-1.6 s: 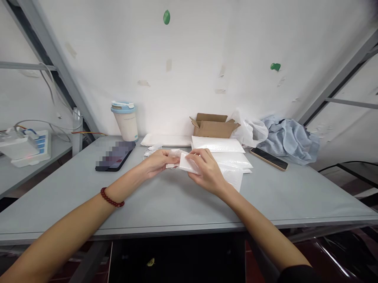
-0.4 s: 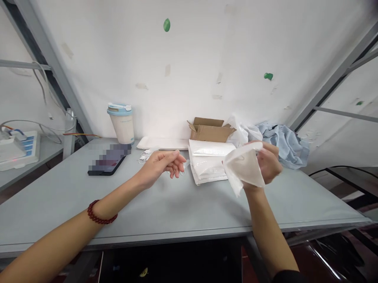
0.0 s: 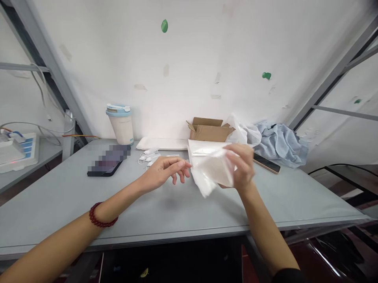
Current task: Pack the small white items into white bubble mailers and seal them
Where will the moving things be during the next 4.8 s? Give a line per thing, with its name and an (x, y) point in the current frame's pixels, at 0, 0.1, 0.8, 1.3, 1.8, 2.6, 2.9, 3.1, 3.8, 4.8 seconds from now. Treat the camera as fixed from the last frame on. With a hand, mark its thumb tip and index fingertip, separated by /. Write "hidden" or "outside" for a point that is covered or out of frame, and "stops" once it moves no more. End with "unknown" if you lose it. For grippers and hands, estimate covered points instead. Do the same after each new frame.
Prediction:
white bubble mailer: (213, 168) (200, 167) (186, 166) (188, 167) (190, 169) (210, 145) (212, 146) stops
left hand: (186, 162)/(190, 172) (188, 165)/(189, 176) (177, 158)/(172, 169) (178, 152)/(176, 167) (178, 168)/(190, 160) (199, 144)/(196, 146) (199, 142)/(194, 146) (193, 139)/(191, 146) (171, 149)/(170, 148) (150, 144)/(156, 140)
right hand: (208, 171)/(208, 155) (205, 169)/(200, 156) (192, 167)/(182, 157) (190, 167)/(181, 160) (194, 166)/(187, 160) (209, 153)/(213, 142) (221, 148)/(218, 146) (221, 148)/(217, 148) (213, 154)/(210, 150) (207, 151)/(205, 148)

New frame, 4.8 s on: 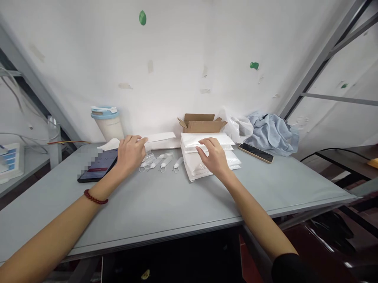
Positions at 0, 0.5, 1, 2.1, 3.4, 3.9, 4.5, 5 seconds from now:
white bubble mailer: (145, 141) (157, 149) (164, 150) (200, 165) (205, 169) stops
small white wrapped item: (178, 164) (178, 164) (178, 164) (178, 164) (178, 164) (178, 164) (167, 155) (164, 150)
left hand: (141, 145)/(147, 140) (170, 161)/(178, 157) (177, 170)/(180, 164) (171, 158)/(166, 166) (165, 154)/(165, 153) (170, 163)/(169, 166) (161, 155)/(162, 160) (156, 149)/(155, 154)
right hand: (198, 147)/(197, 144) (177, 170)/(179, 148) (181, 174)/(183, 146) (184, 168)/(175, 157) (186, 166)/(183, 154) (190, 160)/(188, 148) (189, 160)/(188, 149) (189, 163)/(185, 152)

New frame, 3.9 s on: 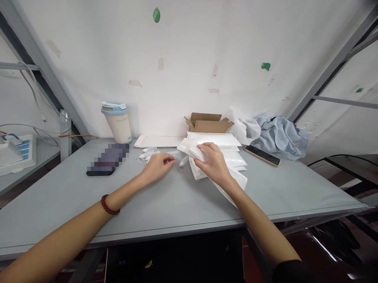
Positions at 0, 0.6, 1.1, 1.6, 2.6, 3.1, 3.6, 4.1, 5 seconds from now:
white bubble mailer: (216, 168) (217, 167) (217, 167) (215, 169) (215, 168) (215, 167) (214, 168) (213, 169) (199, 173)
small white wrapped item: (184, 161) (173, 153) (172, 148) (178, 156) hidden hidden hidden hidden hidden
small white wrapped item: (171, 160) (171, 160) (171, 160) (172, 160) (173, 160) (170, 147) (177, 154) hidden hidden
left hand: (177, 161)/(175, 164) (168, 153)/(168, 157) (165, 146)/(163, 152) (178, 159)/(178, 160) (170, 163)/(166, 169) (161, 150)/(160, 155) (170, 151)/(169, 157) (175, 160)/(179, 163) (176, 154)/(164, 165)
right hand: (196, 159)/(195, 147) (196, 160)/(195, 148) (195, 162)/(192, 151) (190, 170)/(184, 158) (194, 162)/(191, 150) (195, 162)/(193, 150) (193, 167)/(188, 155) (189, 170)/(182, 157) (185, 169)/(182, 157)

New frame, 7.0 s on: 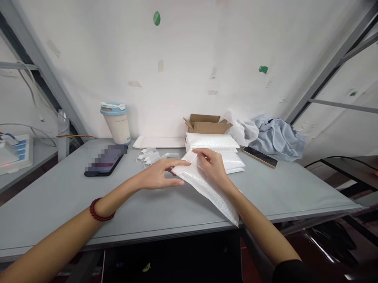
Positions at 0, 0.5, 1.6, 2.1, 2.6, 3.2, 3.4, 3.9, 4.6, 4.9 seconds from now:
white bubble mailer: (207, 184) (209, 188) (221, 158) (216, 156) (219, 157) (223, 155) stops
white bubble mailer: (159, 141) (159, 141) (159, 141) (159, 141) (159, 141) (159, 140) (156, 134) (173, 144) (181, 146) (186, 154)
left hand: (182, 182)/(192, 165) (181, 169)/(187, 170) (201, 157)/(196, 162) (182, 148)/(180, 151) (167, 146)/(168, 145) (159, 142)/(168, 139) (150, 136)/(158, 133) (173, 157)/(184, 153) (166, 147)/(167, 134) (167, 147)/(163, 154)
right hand: (201, 154)/(191, 152) (191, 162)/(181, 162) (217, 163)/(216, 152) (215, 167)/(213, 149) (202, 169)/(200, 154) (200, 166)/(199, 154) (199, 165)/(198, 155) (192, 169)/(199, 137) (199, 170)/(196, 145) (196, 172)/(189, 152)

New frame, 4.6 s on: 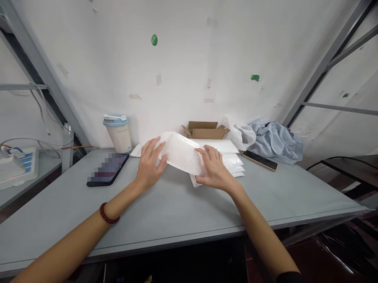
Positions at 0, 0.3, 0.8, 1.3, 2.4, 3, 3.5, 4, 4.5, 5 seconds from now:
white bubble mailer: (179, 153) (184, 161) (208, 171) (206, 169) (212, 170) (212, 171) (212, 169) (214, 169) (213, 169) (211, 173)
small white wrapped item: hidden hidden hidden hidden (161, 156) (178, 162) hidden hidden hidden hidden
small white wrapped item: hidden hidden hidden hidden hidden hidden hidden (174, 162) (159, 152) (176, 165)
left hand: (165, 155)/(166, 143) (166, 154)/(163, 162) (182, 170)/(180, 172) (176, 161)/(173, 170) (155, 154)/(152, 159) (173, 164)/(177, 164) (167, 166)/(167, 170) (174, 166)/(172, 167) (153, 149)/(153, 153) (176, 168)/(178, 169)
right hand: (198, 176)/(195, 152) (195, 178)/(188, 159) (191, 184)/(182, 163) (196, 172)/(186, 165) (199, 170)/(192, 160) (196, 172)/(189, 161) (199, 168)/(192, 156) (199, 167)/(195, 154) (200, 168)/(194, 155) (194, 174)/(186, 161)

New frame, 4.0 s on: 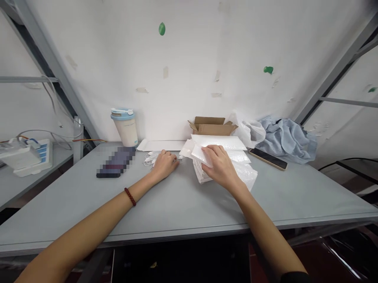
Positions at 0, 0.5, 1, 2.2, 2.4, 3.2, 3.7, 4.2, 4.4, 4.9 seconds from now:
white bubble mailer: (220, 165) (219, 165) (218, 169) (217, 167) (217, 167) (214, 166) (214, 159) (219, 160) stops
small white wrapped item: (179, 157) (164, 147) (181, 160) hidden hidden hidden hidden hidden hidden hidden
small white wrapped item: hidden hidden hidden (167, 146) (177, 155) hidden hidden hidden hidden hidden
left hand: (179, 161)/(176, 162) (158, 143)/(158, 147) (182, 163)/(183, 164) (161, 146)/(160, 147) (174, 154)/(172, 156) (180, 159)/(182, 157) (189, 164)/(190, 159) (185, 160)/(189, 154) (187, 167)/(195, 158) (188, 169)/(195, 166)
right hand: (205, 163)/(200, 150) (205, 164)/(199, 150) (199, 170)/(191, 156) (202, 165)/(197, 152) (201, 167)/(196, 153) (199, 169)/(191, 155) (210, 161)/(197, 145) (209, 162)/(194, 152) (206, 163)/(193, 158) (200, 163)/(199, 170)

